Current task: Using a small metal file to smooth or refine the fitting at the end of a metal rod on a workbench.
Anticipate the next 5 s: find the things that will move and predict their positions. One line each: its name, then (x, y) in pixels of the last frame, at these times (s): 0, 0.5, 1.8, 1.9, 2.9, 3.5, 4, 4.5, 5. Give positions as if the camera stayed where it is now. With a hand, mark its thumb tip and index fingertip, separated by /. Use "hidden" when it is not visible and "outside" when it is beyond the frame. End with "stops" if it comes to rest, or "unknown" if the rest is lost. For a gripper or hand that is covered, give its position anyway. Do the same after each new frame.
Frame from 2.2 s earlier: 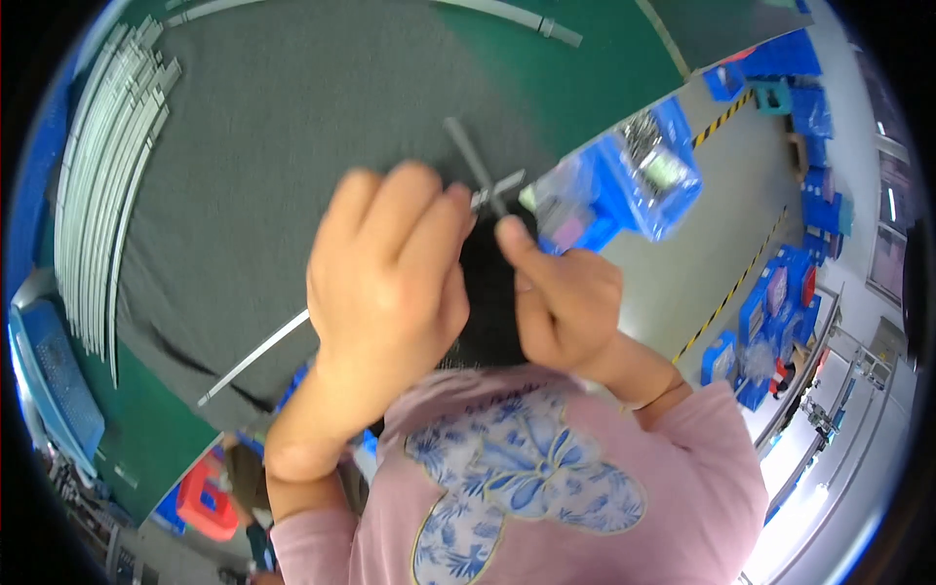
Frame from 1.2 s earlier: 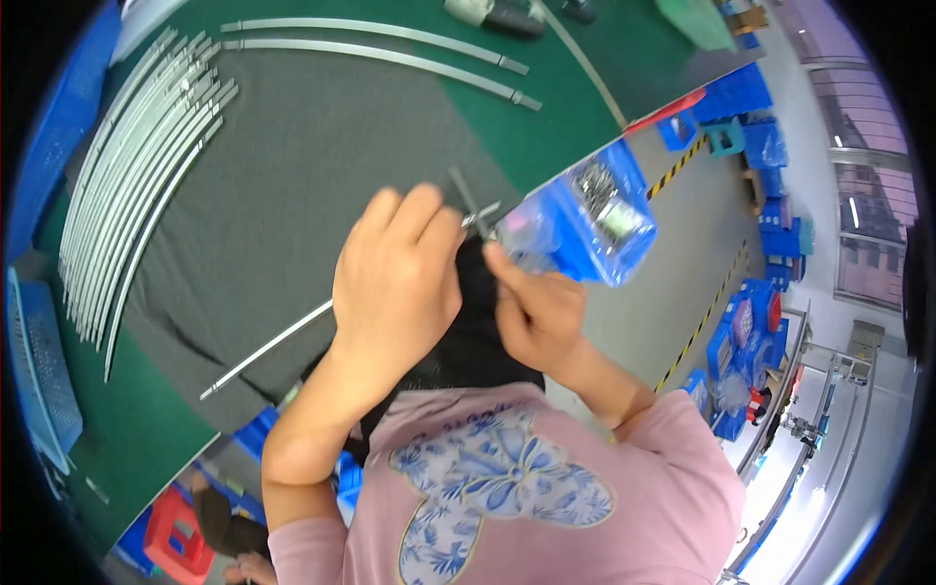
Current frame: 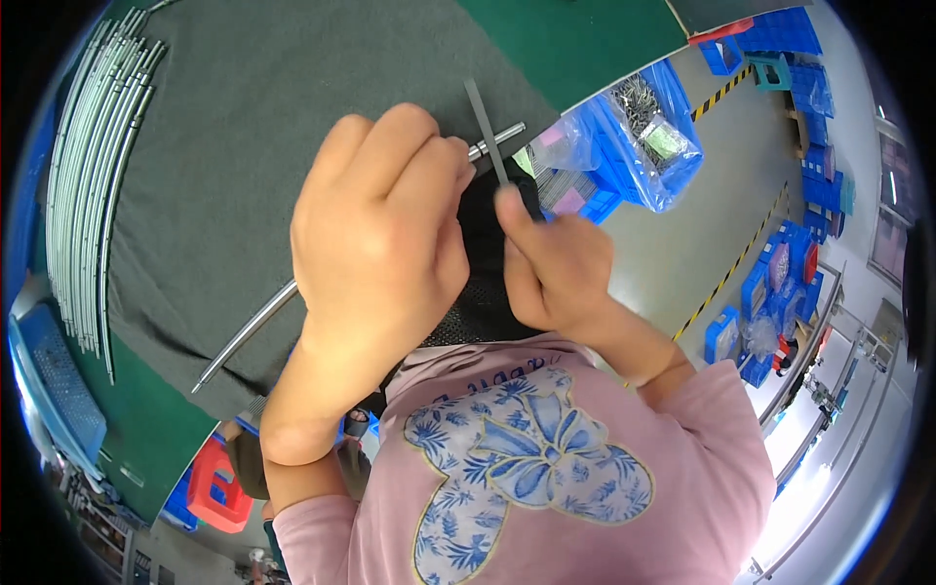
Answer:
small flat metal file: (488, 137) (477, 132) (585, 196) (598, 169) hidden (604, 76) (604, 90) (603, 79) (606, 8)
steel rod with end fitting: (325, 259) (322, 260) (312, 253) (310, 252) (321, 243) (341, 284) (332, 296) (329, 286) (262, 177)
left hand: (434, 189)/(452, 166) (432, 185)/(445, 162) (417, 177)/(423, 171) (415, 172)/(420, 165) (425, 168)/(433, 157) (458, 214)/(465, 205) (448, 238)/(457, 237) (445, 230)/(455, 215) (398, 204)/(393, 90)
right hand: (518, 227)/(492, 177) (494, 205)/(477, 164) (552, 222)/(571, 176) (562, 192)/(580, 144) (553, 114)/(578, 122) (550, 164)/(532, 193) (542, 189)/(527, 213) (548, 162)/(545, 218) (619, 120)/(587, 139)

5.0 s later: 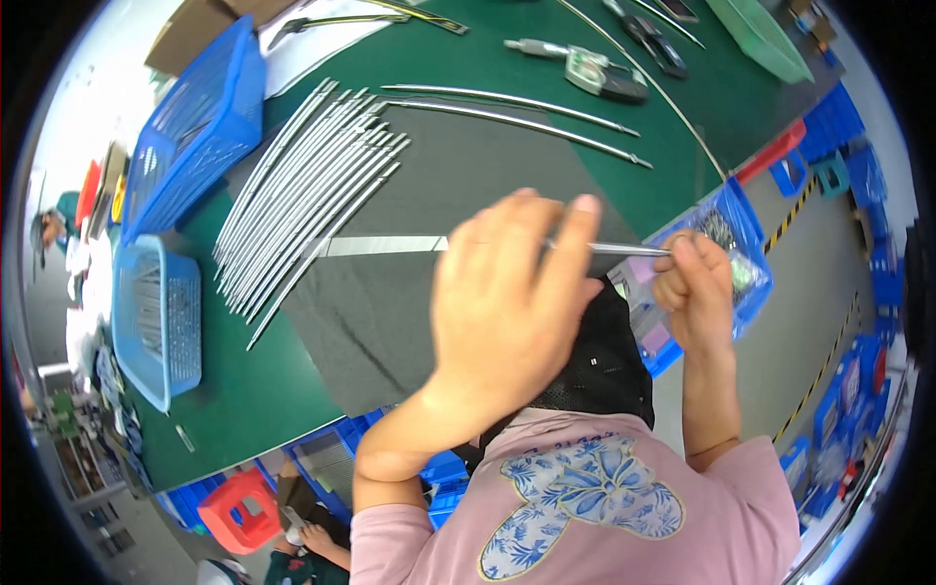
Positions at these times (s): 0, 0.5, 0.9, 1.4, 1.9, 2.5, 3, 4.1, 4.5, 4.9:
small flat metal file: (663, 169) (666, 137) (666, 119) (625, 242) (591, 247) (601, 259) (607, 262) (612, 281) (603, 242) (606, 300)
steel rod with end fitting: (490, 243) (531, 126) (520, 122) (528, 120) stops
steel rod with end fitting: (314, 254) (320, 251) (336, 254) (512, 286) (522, 283) (524, 285) (523, 285) (527, 283) (521, 286) (529, 283)
left hand: (556, 276)/(570, 216) (357, 225)/(353, 219) (366, 239)/(359, 228) (543, 291)/(565, 263) (582, 265)/(587, 257) (585, 268)/(594, 259) stops
right hand: (673, 241)/(656, 256) (679, 158)/(669, 180) (651, 149)/(670, 152) (644, 288)/(641, 286) (603, 294)/(601, 295) (602, 300)/(599, 303) (600, 303)/(595, 305) (609, 309)/(603, 311) (599, 297)/(594, 299) (603, 331)/(600, 325)

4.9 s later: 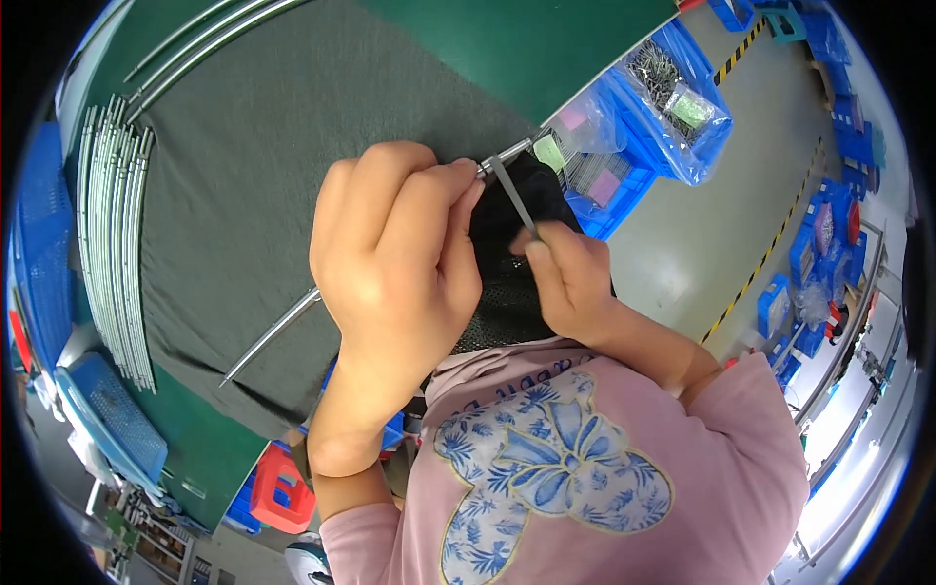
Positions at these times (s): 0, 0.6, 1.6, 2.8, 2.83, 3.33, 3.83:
small flat metal file: (515, 199) (534, 113) (479, 158) (515, 185) (537, 173) (616, 108) (570, 148)
left hand: (461, 189)/(462, 179) (441, 190)/(444, 177) (451, 185)/(451, 178) (446, 183)/(448, 186) (446, 184)/(447, 187) (444, 179)/(440, 185) (453, 167)/(450, 172)
right hand: (519, 244)/(514, 235) (571, 196)/(557, 143) (545, 249)/(499, 193) (550, 237)/(539, 192) (555, 235)/(550, 188) (525, 166)/(526, 167) (515, 122)/(546, 142)

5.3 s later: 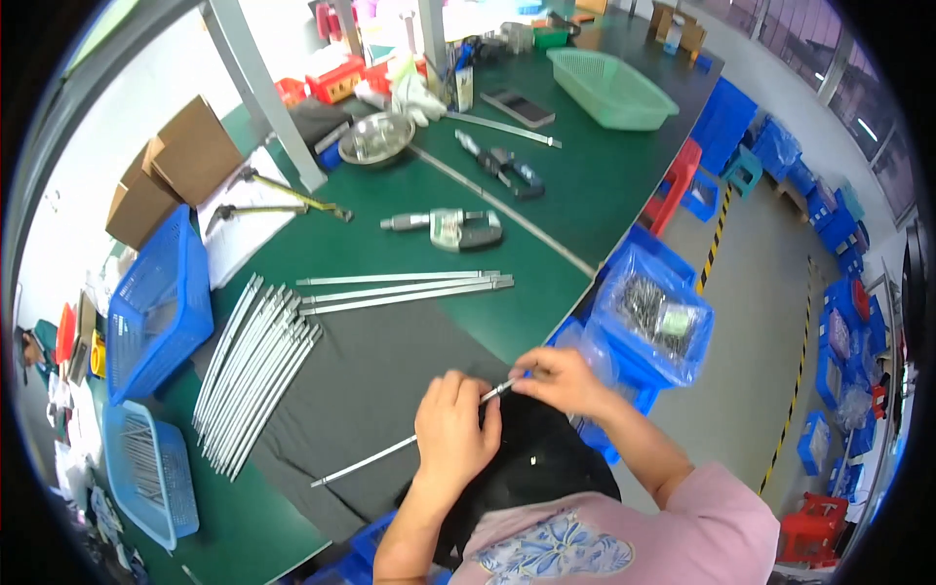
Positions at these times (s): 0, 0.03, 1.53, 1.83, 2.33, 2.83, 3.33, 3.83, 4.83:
small flat metal file: hidden hidden (489, 359) (504, 356) (494, 361) (497, 361) (513, 386) (502, 372) (498, 356)
steel rod with end fitting: (415, 437) (417, 435) (428, 413) (430, 413) stops
left hand: (493, 398)/(484, 393) (492, 394)/(483, 388) (482, 377)/(481, 374) (482, 379)/(480, 376) (482, 379)/(481, 373) (486, 381)/(484, 377) stops
right hand: (512, 384)/(511, 369) (513, 381)/(512, 366) (512, 402)/(504, 387) (525, 400)/(517, 381) (523, 402)/(511, 387) (525, 403)/(507, 383) (536, 424)/(514, 398) (520, 417)/(500, 391) (533, 411)/(510, 383)

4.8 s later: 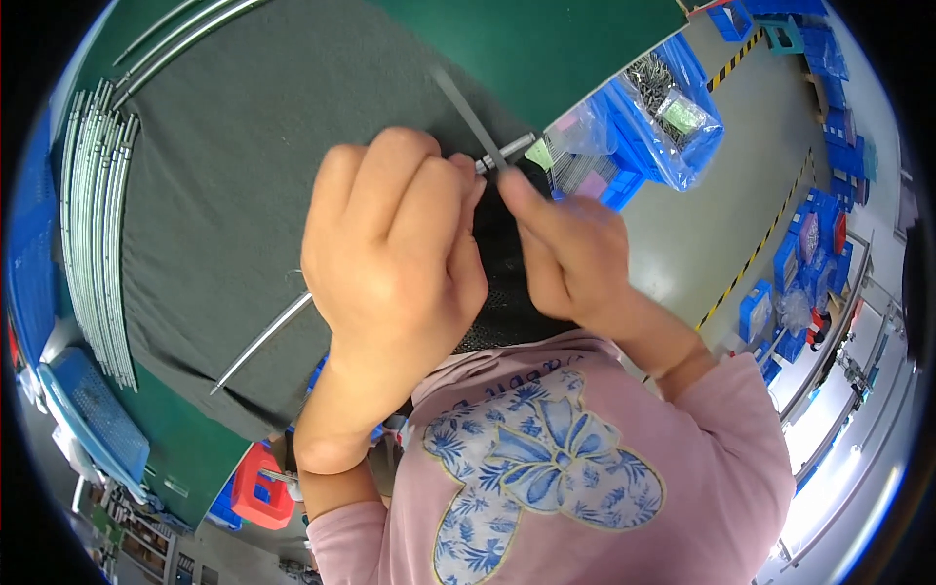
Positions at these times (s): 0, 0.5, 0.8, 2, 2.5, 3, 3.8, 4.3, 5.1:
small flat metal file: (474, 123) (499, 168) (476, 129) (458, 87) (495, 122) (520, 178) (479, 125) (547, 155) (498, 151)
right hand: (524, 222)/(498, 179) (511, 225)/(493, 186) (530, 221)/(501, 176) (533, 218)/(495, 160) (523, 217)/(498, 163) (531, 237)/(511, 190) (529, 236)/(499, 191) (544, 250)/(541, 206) (543, 255)/(526, 205)

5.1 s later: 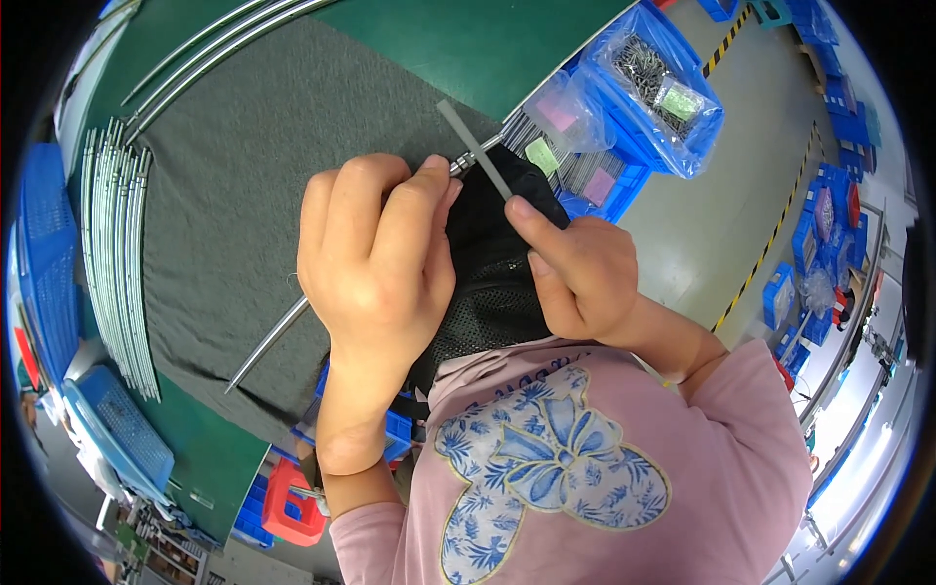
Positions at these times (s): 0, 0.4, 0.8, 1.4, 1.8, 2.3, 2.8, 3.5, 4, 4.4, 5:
small flat metal file: (478, 154) (433, 112) (573, 74) (535, 123) (560, 107) (601, 82) (620, 83) (372, 213) (543, 82) (507, 99) (502, 180)
steel rod with end fitting: (351, 262) (349, 263) (350, 261) (346, 265) (347, 258) (356, 296) (363, 299) (194, 493) (302, 322) (343, 302) (338, 285)
left hand: (439, 186)/(438, 171) (440, 182)/(438, 175) (436, 186)/(438, 177) (444, 178)/(441, 176) (445, 180)/(444, 173) (453, 228)/(454, 226) (450, 236)/(457, 229) unknown
right hand: (536, 250)/(508, 200) (520, 219)/(473, 176) (537, 139)/(520, 114) (473, 117)/(504, 133) (537, 129)/(534, 153) (532, 174)/(521, 206) (544, 191)/(537, 209) (361, 268)/(361, 304) (465, 186)/(481, 246) (481, 184)/(501, 236) (517, 206)/(510, 240)

